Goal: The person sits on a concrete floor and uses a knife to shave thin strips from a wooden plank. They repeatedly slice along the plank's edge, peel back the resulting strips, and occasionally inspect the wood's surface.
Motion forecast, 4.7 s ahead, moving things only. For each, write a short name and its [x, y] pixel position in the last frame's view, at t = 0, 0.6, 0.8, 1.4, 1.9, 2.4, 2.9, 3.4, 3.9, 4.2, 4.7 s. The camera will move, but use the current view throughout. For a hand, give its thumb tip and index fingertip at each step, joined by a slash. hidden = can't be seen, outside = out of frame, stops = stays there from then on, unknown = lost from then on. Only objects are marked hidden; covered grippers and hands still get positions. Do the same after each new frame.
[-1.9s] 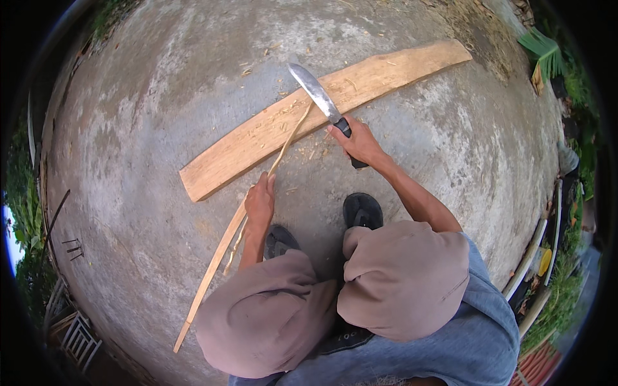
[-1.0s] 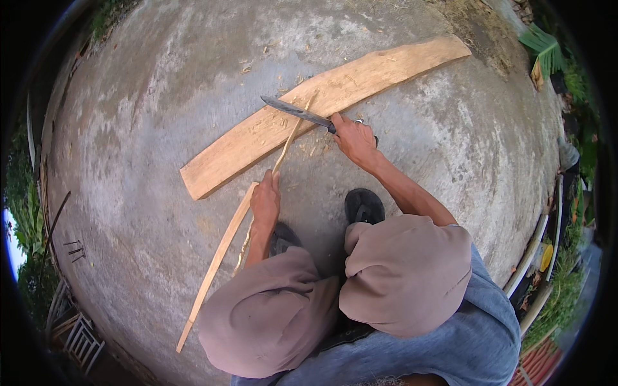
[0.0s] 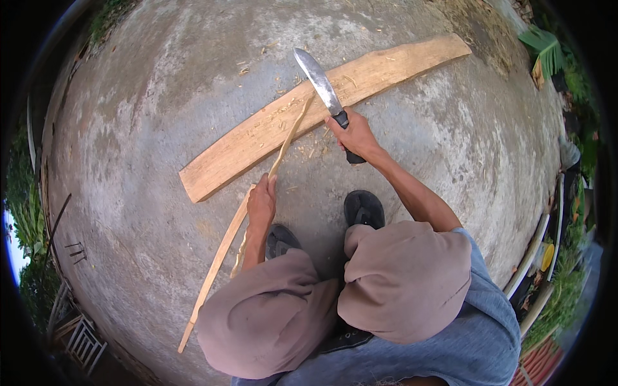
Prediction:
large knife with black handle: [331, 103] [336, 106] [323, 127] [300, 133] [312, 122] [314, 122] [331, 107] [331, 109] [321, 120] [292, 130] [307, 122]
right hand: [326, 121]/[335, 126] [329, 124]/[336, 131] [324, 141]/[334, 145] [318, 149]/[324, 135] [326, 141]/[332, 129] [329, 138]/[336, 125] [325, 122]/[331, 129] [326, 122]/[329, 129] [326, 136]/[334, 131] [314, 146]/[321, 132] [322, 142]/[331, 130]

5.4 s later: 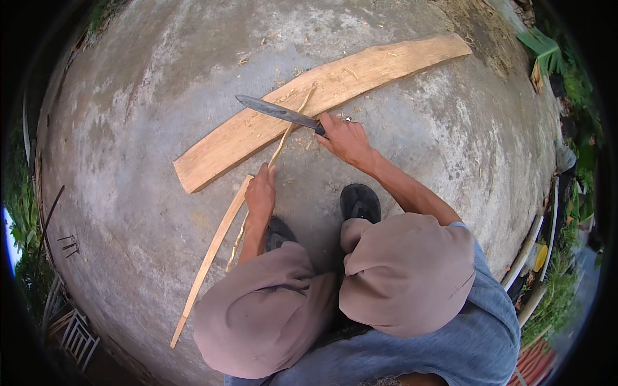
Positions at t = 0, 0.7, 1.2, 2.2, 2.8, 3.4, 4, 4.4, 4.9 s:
large knife with black handle: [297, 119] [303, 115] [300, 116] [327, 109] [329, 110] [332, 119] [331, 121] [330, 118] [305, 109]
wavy carved wooden strip: [267, 170] [268, 169] [267, 170] [264, 166] [250, 174] [240, 175] [240, 174] [251, 182] [249, 179]
left hand: [274, 168]/[267, 166] [274, 167]/[267, 164] [273, 167]/[267, 166] [272, 164]/[267, 177] [259, 173]/[251, 159] [263, 186]/[242, 168] [280, 167]/[264, 144] [270, 164]/[269, 146] [265, 158]/[268, 153]
right hand: [320, 135]/[328, 123] [323, 131]/[332, 120] [321, 133]/[331, 123] [323, 127]/[331, 128] [338, 141]/[343, 120] [331, 143]/[335, 146] [329, 144]/[334, 146] [331, 142]/[341, 143] [316, 127]/[331, 125]

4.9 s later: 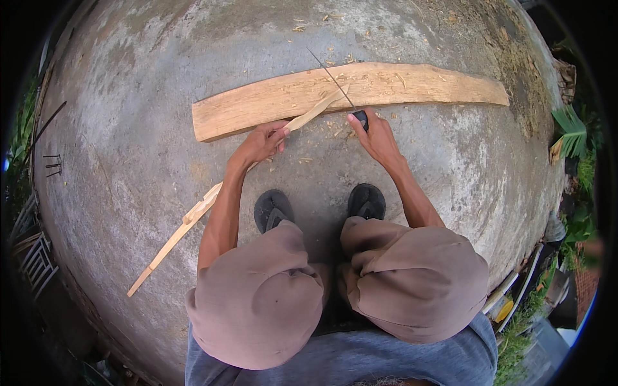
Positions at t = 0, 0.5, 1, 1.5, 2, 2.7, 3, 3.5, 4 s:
large knife with black handle: [346, 96] [349, 99] [348, 100] [367, 101] [367, 112] stops
wavy carved wooden strip: [266, 146] [266, 152] [264, 151] [259, 144] [260, 87] [308, 84] [330, 64] [329, 80] [332, 85]
left hand: [290, 131]/[292, 127] [291, 130]/[294, 140] [292, 132]/[286, 144] [269, 143]/[264, 142] [257, 66]/[264, 67] [279, 111]/[293, 112] [301, 145]/[309, 145] [308, 165]/[313, 169] [297, 161]/[307, 171]
right hand: [351, 117]/[364, 121] [351, 108]/[352, 124] [346, 113]/[352, 123] [362, 125]/[373, 130] [342, 135]/[353, 125] [337, 134]/[332, 161] [344, 134]/[346, 138] [337, 144]/[337, 151] [338, 141]/[332, 152]

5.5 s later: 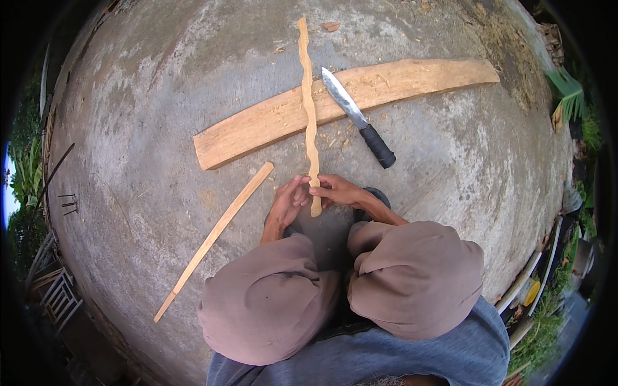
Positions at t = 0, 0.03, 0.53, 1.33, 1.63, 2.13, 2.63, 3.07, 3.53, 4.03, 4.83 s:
large knife with black handle: [357, 118] [357, 118] [357, 118] [357, 118] [357, 118] [357, 118] [358, 118] [366, 133] [344, 142] [365, 131] [366, 134]
wavy carved wooden strip: [311, 114] [309, 115] [304, 104] [289, 117] [299, 113] [311, 121] [309, 106] [298, 100] [302, 105] [277, 89] [212, 94]
left hand: [295, 176]/[309, 178] [295, 176]/[310, 179] [294, 176]/[309, 179] [252, 152]/[252, 150] [219, 137]/[204, 117] [233, 149]/[230, 137] [239, 159]/[234, 150] [237, 165]/[232, 154] [255, 158]/[248, 147] [254, 150]/[250, 157] [216, 145]/[216, 146]
right hand: [310, 189]/[308, 188] [311, 189]/[309, 188] [334, 165]/[334, 170] [352, 152]/[365, 154] [369, 134]/[388, 131] [384, 112]/[397, 98] [363, 135]/[373, 118] [365, 158]/[372, 147] [350, 160]/[350, 166] [366, 149]/[363, 156] [364, 151]/[362, 157]

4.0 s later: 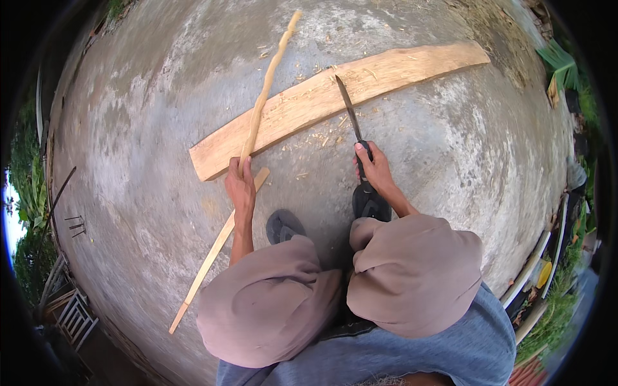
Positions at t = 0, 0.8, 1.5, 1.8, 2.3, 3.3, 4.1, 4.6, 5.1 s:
large knife with black handle: [355, 127] [357, 129] [356, 128] [357, 127] [356, 127] [358, 128] [357, 127] [357, 126] [321, 150]
wavy carved wooden strip: [264, 95] [202, 106] [206, 108] [210, 111] [240, 90] [269, 92] [270, 95] [212, 156] [250, 193]
left hand: [248, 158]/[245, 164] [211, 156]/[211, 157] [221, 160]/[221, 164] [238, 160]/[238, 160] [249, 163]/[251, 160] [237, 157]/[245, 161] [272, 147]/[287, 136] [278, 134]/[291, 114] [282, 151]/[277, 132]
right hand: [358, 145]/[356, 152] [357, 147]/[356, 153] [358, 147]/[357, 156] [359, 146]/[358, 155] [359, 146]/[358, 155] [361, 145]/[359, 155] [361, 145]/[358, 154] [359, 146]/[357, 152] [332, 168]/[338, 168]

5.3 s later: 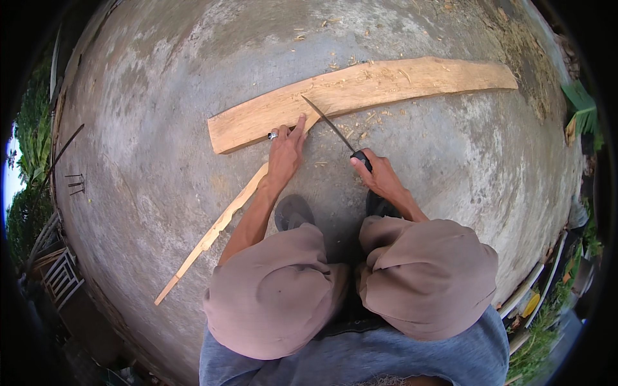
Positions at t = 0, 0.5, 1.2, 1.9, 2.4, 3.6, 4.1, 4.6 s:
large knife with black handle: [344, 140] [344, 139] [335, 123] [324, 104] [327, 103] [326, 76] [321, 82] [318, 84]
wavy carved wooden strip: [260, 176] [261, 173] [262, 184] [237, 170] [236, 169] [238, 165] stops
left hand: [303, 136]/[302, 115] [305, 138]/[299, 118] [305, 127]/[302, 136] [302, 120]/[291, 128] [303, 119]/[292, 126] [300, 123]/[290, 127] stops
right hand: [353, 161]/[359, 161] [354, 159]/[363, 159] [348, 145]/[359, 140] [330, 123]/[345, 121] [331, 121]/[344, 124] [329, 108]/[338, 115] [326, 116]/[338, 116] [325, 117]/[336, 118]

